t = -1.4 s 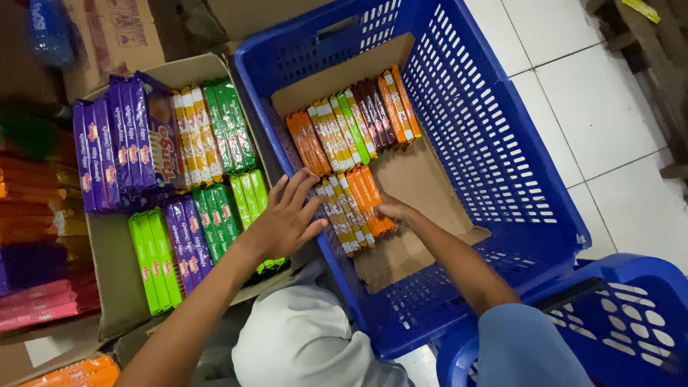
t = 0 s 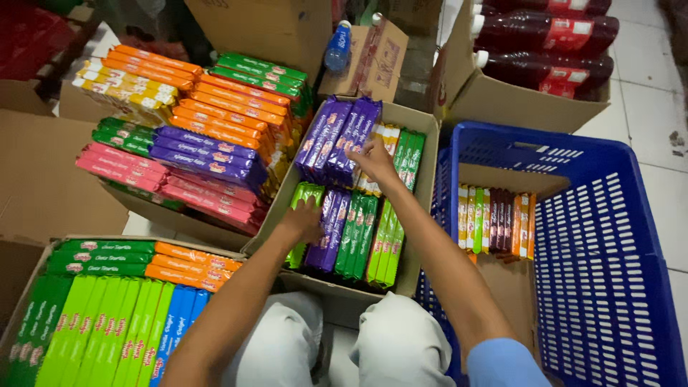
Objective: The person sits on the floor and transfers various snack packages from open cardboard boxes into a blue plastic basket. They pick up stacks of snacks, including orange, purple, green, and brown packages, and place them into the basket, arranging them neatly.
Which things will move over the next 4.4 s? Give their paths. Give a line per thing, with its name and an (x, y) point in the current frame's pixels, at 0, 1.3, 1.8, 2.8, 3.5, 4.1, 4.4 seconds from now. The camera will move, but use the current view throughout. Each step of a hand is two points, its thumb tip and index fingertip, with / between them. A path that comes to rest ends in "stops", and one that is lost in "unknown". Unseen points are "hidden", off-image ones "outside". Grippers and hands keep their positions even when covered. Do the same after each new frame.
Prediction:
stack of purple wafer packs: (354, 140) (398, 176) (553, 276) (487, 297) stops
left hand: (322, 233)/(319, 213) (333, 230)/(327, 216) (450, 267)/(453, 251) (478, 295)/(469, 274) (447, 270)/(461, 250) (308, 220)/(313, 208) (319, 236)/(312, 209)
right hand: (346, 154)/(364, 150) (382, 174)/(399, 154) (541, 288)/(541, 257) (478, 308)/(483, 298) (505, 275)/(508, 285) (362, 178)/(371, 172) (298, 151)/(348, 136)

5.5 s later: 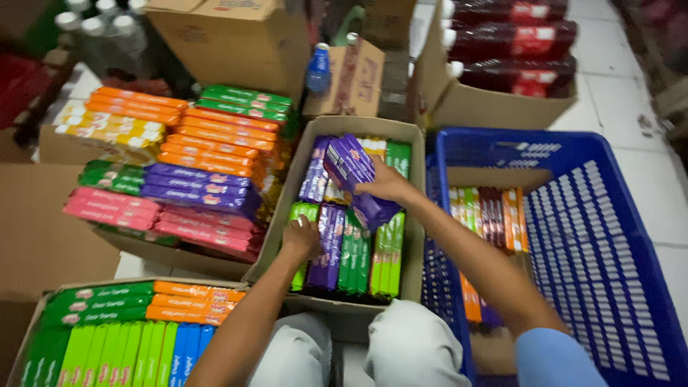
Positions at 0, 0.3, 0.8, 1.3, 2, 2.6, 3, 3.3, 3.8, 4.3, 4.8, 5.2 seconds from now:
stack of purple wafer packs: (361, 181) (469, 217) (533, 282) (511, 301) (513, 290) stops
stack of lime green wafer packs: (387, 258) (387, 258) (387, 258) (387, 258) (387, 258) (387, 258) (387, 258) (387, 258) (380, 253) (411, 229) (555, 273) (556, 295)
left hand: (316, 242)/(310, 224) (368, 246)/(362, 236) (474, 283)/(470, 273) (475, 285)/(464, 280) (474, 285)/(462, 280) (463, 278)/(466, 268) (346, 244)/(348, 241) (337, 254)/(348, 242) (336, 260)/(345, 243) (336, 257)/(344, 243) (422, 268)/(418, 258) (485, 291)/(479, 281)
right hand: (346, 189)/(363, 161) (479, 231)/(475, 191) (527, 284)/(547, 277) (509, 316)/(520, 299) (516, 315)/(511, 300) (505, 299)/(512, 297) (467, 241)/(465, 242) (370, 248)/(390, 221) (363, 255)/(387, 213) (401, 229)/(416, 185) (558, 271)/(574, 229) (546, 296)/(567, 278)

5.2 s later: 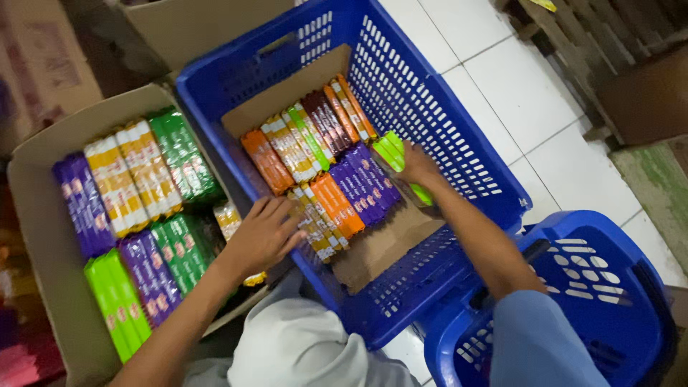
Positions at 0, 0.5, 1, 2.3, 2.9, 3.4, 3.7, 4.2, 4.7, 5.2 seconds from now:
stack of lime green wafer packs: (402, 169) (393, 173) (390, 175) stops
stack of dark green wafer packs: (185, 253) (185, 253) (185, 253) (183, 261) (177, 265) (178, 242) (235, 211) (372, 221) (359, 259) (361, 255)
left hand: (305, 233)/(300, 223) (306, 236)/(299, 232) (304, 239)/(291, 237) (157, 292)/(163, 261) (151, 290)/(156, 266) (165, 278)/(164, 262) (205, 263)/(208, 243) (289, 250)/(291, 221) (294, 255)/(288, 227) (296, 260)/(289, 230)
right hand: (394, 176)/(404, 148) (390, 172)/(398, 147) (391, 183)/(391, 165) (154, 284)/(178, 210) (166, 295)/(166, 220) (178, 258)/(161, 192) (270, 226)/(234, 157) (400, 238)/(369, 208) (378, 262)/(347, 253) (358, 260)/(350, 258)

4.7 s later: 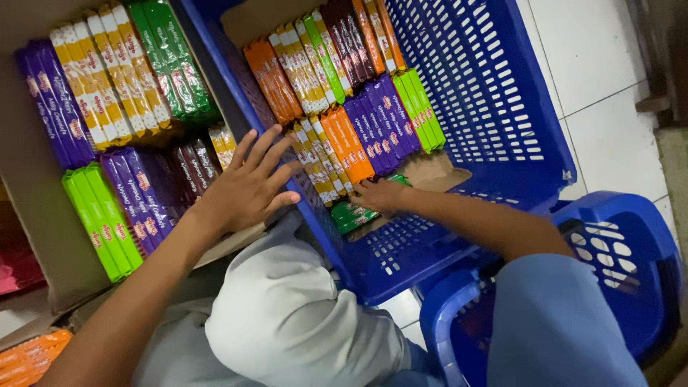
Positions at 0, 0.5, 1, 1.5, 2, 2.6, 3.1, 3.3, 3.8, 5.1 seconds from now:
stack of purple wafer packs: (142, 198) (142, 198) (142, 198) (142, 198) (147, 196) (151, 191) (147, 159) (280, 149) (409, 172) (402, 183)
left hand: (301, 201)/(296, 167) (303, 207)/(298, 172) (186, 175)/(187, 155) (122, 201)/(118, 190) (129, 206)/(129, 195) (123, 210)/(121, 194) (159, 193)/(150, 186) (207, 181)/(191, 178) (299, 205)/(292, 180) (299, 206)/(289, 185)
right hand: (384, 211)/(353, 198) (364, 208)/(356, 205) (301, 145)/(307, 150) (129, 194)/(155, 146) (127, 214)/(139, 157) (146, 213)/(127, 154) (204, 195)/(136, 93) (330, 186)/(289, 112) (433, 169)/(414, 156) (423, 204)/(406, 165)

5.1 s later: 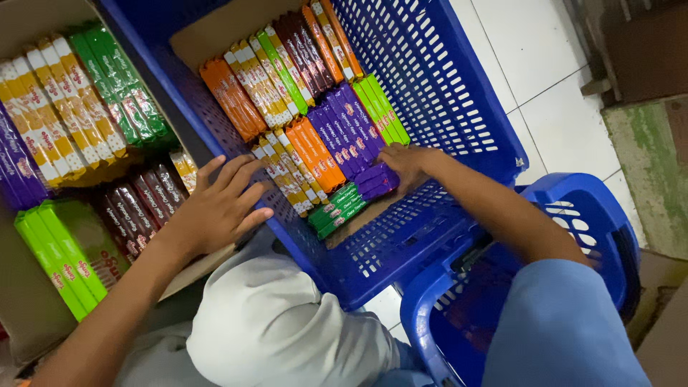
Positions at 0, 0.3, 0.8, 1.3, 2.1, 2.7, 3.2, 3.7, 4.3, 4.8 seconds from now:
stack of purple wafer packs: (377, 181) (379, 181) (400, 177) (399, 179) (398, 179) (405, 166) (394, 176) stops
stack of lime green wafer packs: (62, 261) (62, 261) (62, 261) (62, 261) (62, 261) (62, 261) (62, 261) (86, 247) (96, 272) (39, 271)
left hand: (274, 212)/(262, 192) (273, 214)/(262, 193) (275, 214)/(266, 192) (276, 213)/(269, 191) (274, 211)/(267, 190) (276, 203)/(269, 182) (202, 206)/(199, 185) (69, 254)/(74, 243) (99, 242)/(68, 242) (94, 268)/(36, 225)
right hand: (399, 199)/(379, 162) (394, 192)/(367, 169) (428, 192)/(394, 166) (422, 196)/(395, 166) (392, 179)/(399, 161) (393, 152)/(402, 148) (384, 131)/(392, 135) (118, 248)/(104, 236) (53, 245)/(13, 256) (47, 282)/outside

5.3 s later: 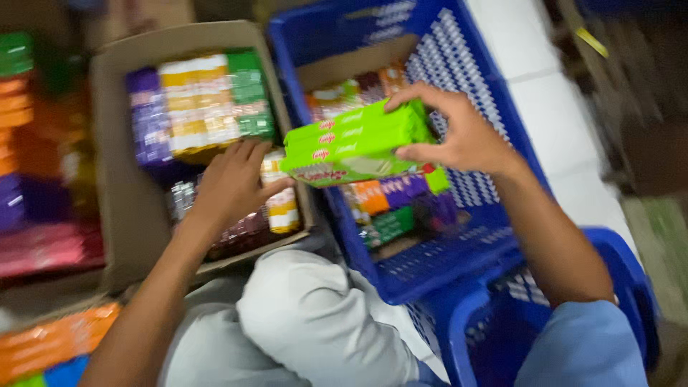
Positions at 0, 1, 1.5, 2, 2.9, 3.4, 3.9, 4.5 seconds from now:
stack of lime green wafer packs: (358, 143) (474, 203) (462, 208) (457, 209) (460, 197) stops
left hand: (293, 181)/(270, 146) (365, 204)/(354, 195) (365, 204)/(353, 196) (365, 204)/(352, 196) (327, 198)/(333, 181) (209, 206)/(205, 195) (228, 224)/(222, 209) (234, 223)/(221, 210)
right hand: (396, 154)/(387, 99) (457, 193)/(468, 174) (445, 201)/(454, 188) (429, 212)/(442, 191) (440, 166)/(442, 165) (285, 145)/(279, 139) (219, 123)/(243, 81) (224, 145)/(240, 91)

